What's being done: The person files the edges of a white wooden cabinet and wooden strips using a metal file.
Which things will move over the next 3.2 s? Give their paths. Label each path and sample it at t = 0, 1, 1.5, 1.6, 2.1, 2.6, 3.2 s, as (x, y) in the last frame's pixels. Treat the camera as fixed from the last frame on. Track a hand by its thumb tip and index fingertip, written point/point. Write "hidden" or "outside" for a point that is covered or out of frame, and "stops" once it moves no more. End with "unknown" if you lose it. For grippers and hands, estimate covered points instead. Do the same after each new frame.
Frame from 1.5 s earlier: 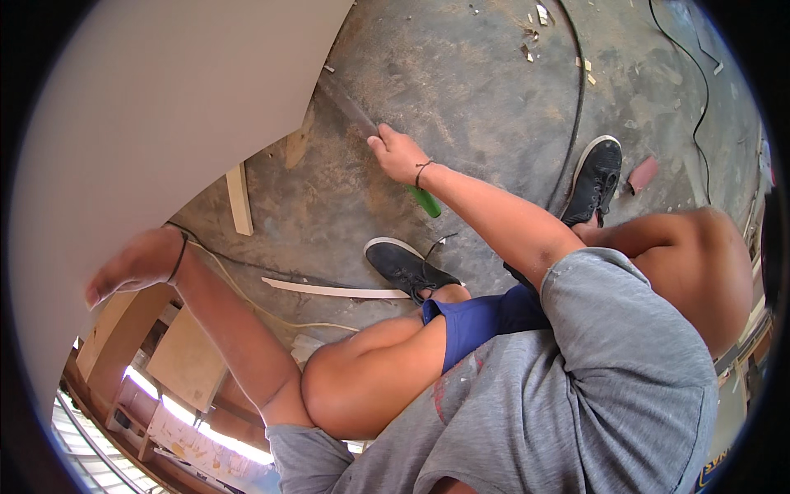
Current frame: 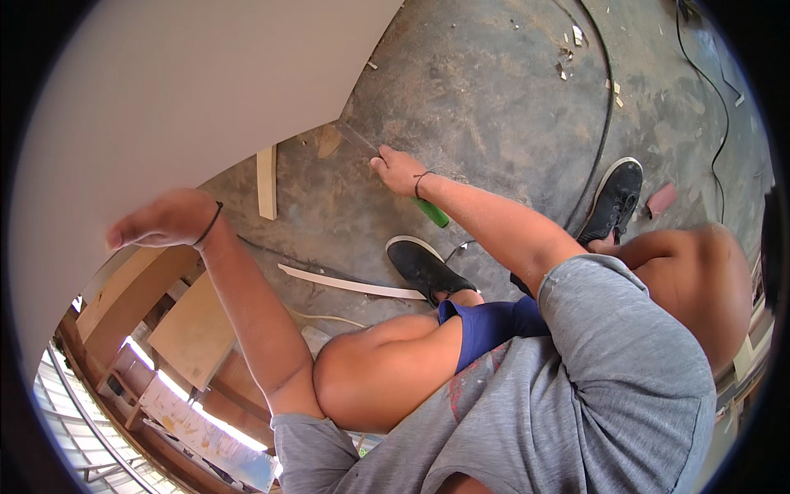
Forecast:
metal file with green handle: (393, 172) (477, 52) outside (519, 2) outside (460, 82) (435, 151)
left hand: (107, 245)/(101, 195) (113, 252)/(130, 205) (120, 257)/(126, 219) (128, 250)/(134, 218) (123, 259)/(137, 217) (126, 245)/(152, 198) (125, 219)/(152, 197)
right hand: (377, 158)/(384, 157) (454, 25)/(457, 37) outside outside outside (445, 66)/(448, 78) (415, 127)/(422, 129)

